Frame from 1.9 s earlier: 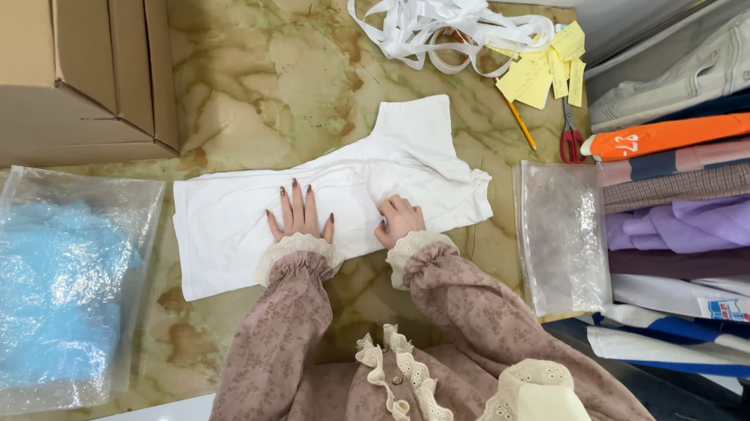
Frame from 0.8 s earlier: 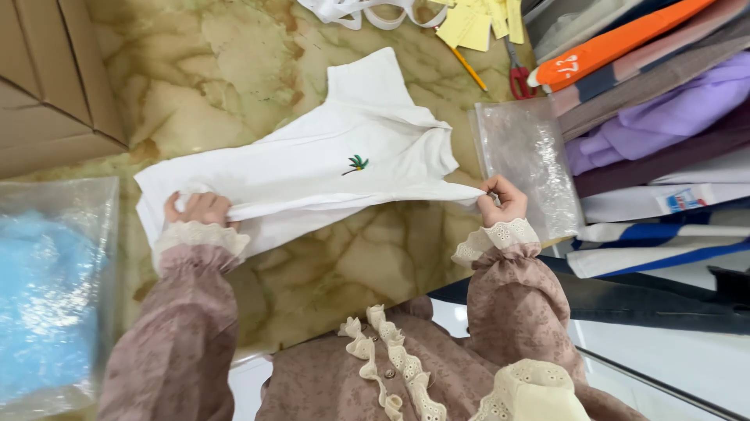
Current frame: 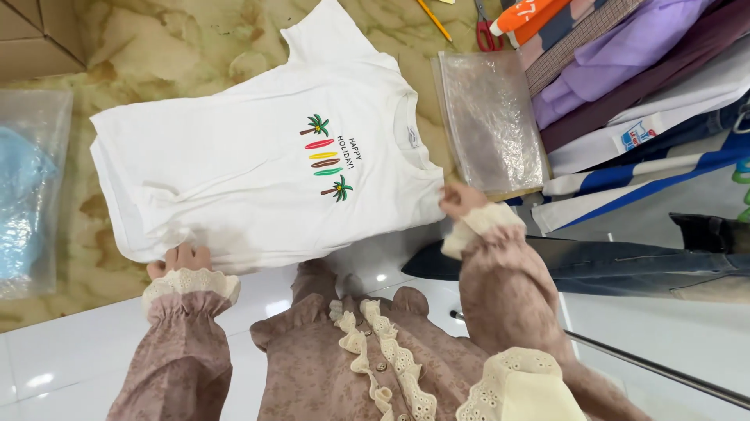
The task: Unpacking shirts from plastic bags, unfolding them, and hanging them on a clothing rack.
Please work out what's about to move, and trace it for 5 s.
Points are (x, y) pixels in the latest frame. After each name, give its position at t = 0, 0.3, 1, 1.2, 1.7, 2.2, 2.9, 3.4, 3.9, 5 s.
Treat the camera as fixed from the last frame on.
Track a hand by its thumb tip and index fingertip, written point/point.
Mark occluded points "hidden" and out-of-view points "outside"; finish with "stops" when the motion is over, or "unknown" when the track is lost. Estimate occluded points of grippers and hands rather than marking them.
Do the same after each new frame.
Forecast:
white printed T-shirt: (279, 167) (275, 170) (268, 117) (281, 112) (250, 142) (364, 214) (446, 323) (517, 354) outside (620, 414)
left hand: (214, 270)/(201, 264) (231, 213)/(209, 216) (412, 99)/(418, 82) (412, 98)/(413, 94) (383, 88)/(381, 83) (347, 200)/(344, 196) (399, 382)/(394, 379) (429, 339)/(433, 333) (523, 386)/(521, 384) (634, 381)/(611, 381)
right hand: (439, 207)/(440, 192) (418, 166)/(430, 164) (412, 162)/(423, 159) (416, 164)/(427, 160) (444, 167)/(452, 159) (486, 201)/(494, 191) (537, 273)/(546, 264) (597, 327)/(609, 330) (693, 414)/outside outside

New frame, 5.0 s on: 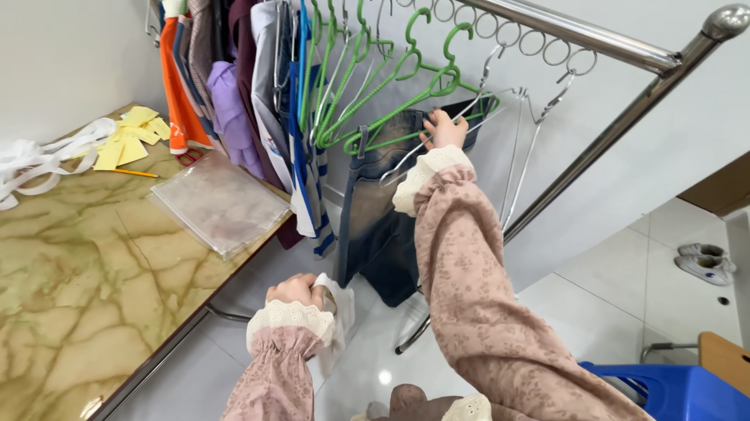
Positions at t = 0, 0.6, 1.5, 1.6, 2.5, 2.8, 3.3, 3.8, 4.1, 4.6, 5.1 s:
white printed T-shirt: (336, 318) (313, 333) (232, 351) (221, 358) (169, 388) (175, 390) (155, 404) (178, 390) (177, 410) outside (156, 399)
silver wire hanger: (459, 119) (472, 126) (334, 304) (320, 300) (324, 290) (319, 280) (268, 280) (186, 325) (190, 321) (143, 309) (113, 337)
left hand: (314, 288)/(315, 301) (288, 290)/(289, 306) (201, 307)/(207, 313) (188, 309)/(194, 315) (110, 350)/(116, 360) (111, 346)/(120, 356) (102, 350)/(106, 366) (153, 318)/(153, 319) (166, 344)/(160, 342) (111, 328)/(99, 349) (71, 363)/(59, 384)
right hand: (438, 110)/(455, 113) (463, 104)/(454, 100) (339, 326)/(327, 319) (329, 322)/(316, 315) (329, 290)/(321, 293) (325, 281)/(317, 283) (272, 277)/(267, 281) (184, 319)/(183, 324) (185, 313)/(185, 319) (185, 389)/(174, 380) (232, 314)/(232, 306)

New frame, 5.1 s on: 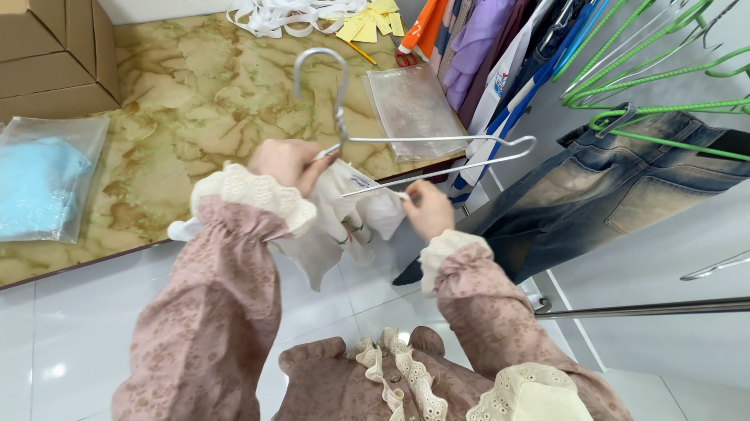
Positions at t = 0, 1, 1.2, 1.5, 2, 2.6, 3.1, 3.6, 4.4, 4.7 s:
white printed T-shirt: (342, 222) (367, 226) (373, 225) (395, 227) (392, 244) (433, 259) (512, 281) (555, 292) (584, 332) (600, 338)
silver wire hanger: (349, 161) (314, 187) (324, 186) (369, 198) (385, 201) (474, 223) (601, 283) (633, 269) (681, 313) (723, 337)
left hand: (332, 161)/(316, 170) (290, 201)/(286, 202) (309, 203)/(306, 204) (351, 204)/(349, 200) (363, 206)/(365, 206) (363, 195)/(357, 188) (424, 173)/(416, 173) (560, 164)/(565, 143) (706, 239)/(681, 227) (641, 181)/(622, 167)
right hand: (404, 201)/(407, 195) (463, 169)/(466, 178) (452, 171)/(454, 180) (414, 196)/(421, 207) (441, 202)/(443, 190) (518, 258)/(526, 273) (628, 341)/(628, 366) (607, 324)/(593, 336) (639, 381)/(613, 376) (683, 411)/(645, 395)

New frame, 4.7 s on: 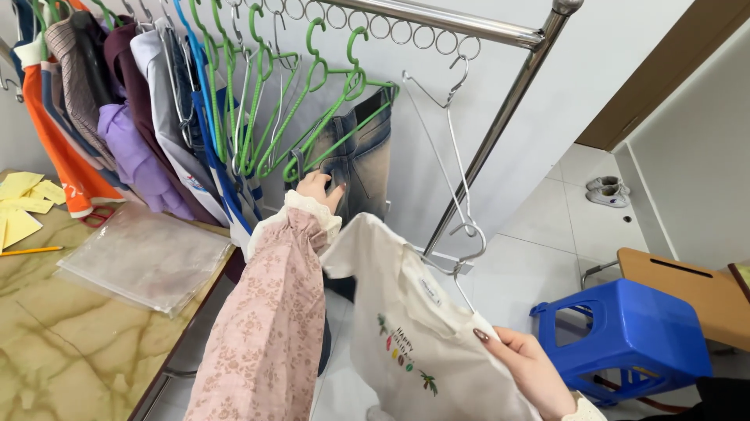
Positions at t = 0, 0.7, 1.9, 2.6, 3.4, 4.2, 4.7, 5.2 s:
white printed T-shirt: (404, 345) (407, 223) (351, 186) stops
silver wire hanger: (445, 277) (424, 128) (363, 142) hidden hidden hidden hidden hidden
left hand: (344, 185)/(330, 181) (352, 240)/(346, 239) (238, 306)/(238, 302) outside outside outside outside outside
right hand: (480, 334)/(461, 344) (413, 167)/(412, 180) (280, 234)/(282, 206) outside outside outside outside outside

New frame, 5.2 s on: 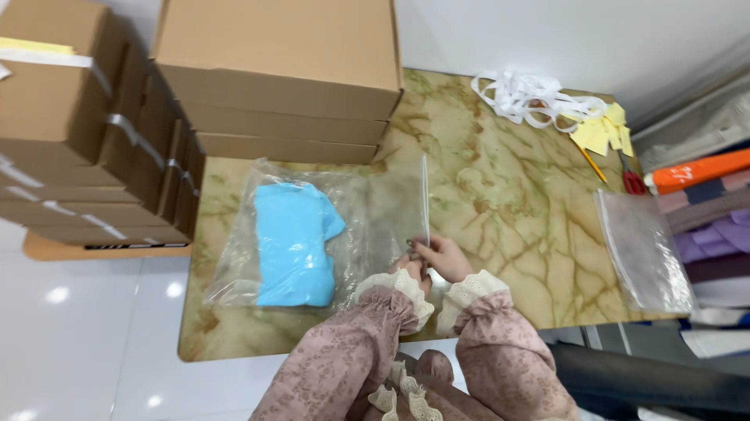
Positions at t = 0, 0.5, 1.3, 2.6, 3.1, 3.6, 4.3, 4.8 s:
clear plastic zip bag: (328, 236) (344, 240) (364, 241) (384, 236) (390, 239) (375, 233) (370, 232) (367, 232)
folded light blue shirt: (294, 243) (294, 243) (294, 243) (294, 243) (294, 243) (324, 246) (343, 240) (407, 240)
left hand: (431, 276)/(425, 276) (446, 277)/(436, 268) (460, 273)/(449, 268) (475, 259)/(467, 263) (493, 272)/(478, 283) (296, 281)/(279, 271) (300, 286)/(279, 272) (336, 272)/(309, 257)
right hand: (411, 245)/(409, 242) (440, 240)/(438, 250) (456, 248)/(452, 254) (453, 253)/(455, 254) (399, 254)/(381, 222) (364, 258)/(342, 229) (325, 263)/(318, 243) (389, 298)/(362, 254)

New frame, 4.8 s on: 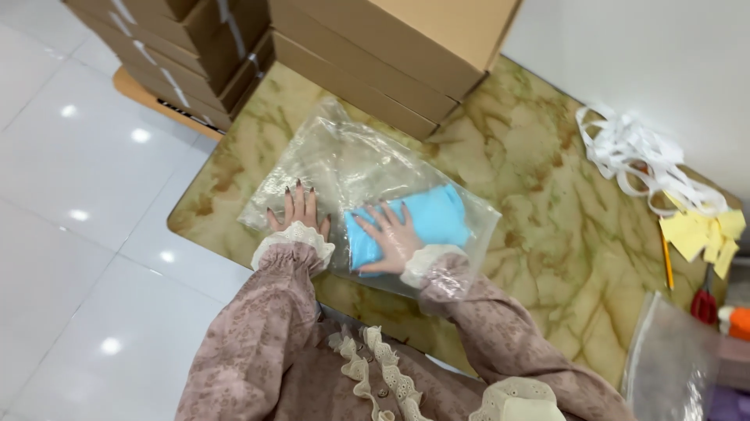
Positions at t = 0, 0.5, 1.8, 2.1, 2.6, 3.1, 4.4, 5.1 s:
clear plastic zip bag: (373, 199) (374, 207) (360, 205) (361, 203) (366, 209) (335, 207) (287, 195) (278, 172)
folded light blue shirt: (410, 228) (483, 266) (586, 262) stops
left hand: (324, 220)/(307, 193) (335, 234)/(318, 202) (370, 302)/(387, 266) (364, 293)/(379, 267) (379, 284)/(389, 264) (334, 261)/(335, 251) (218, 226)/(239, 228) (180, 213)/(205, 221)
right hand: (356, 269)/(354, 214) (439, 286)/(446, 246) (446, 250)/(454, 248) (436, 249)/(441, 249) (446, 241)/(460, 242) (425, 193)/(420, 184) (393, 182)/(394, 175) (384, 143)/(385, 138)

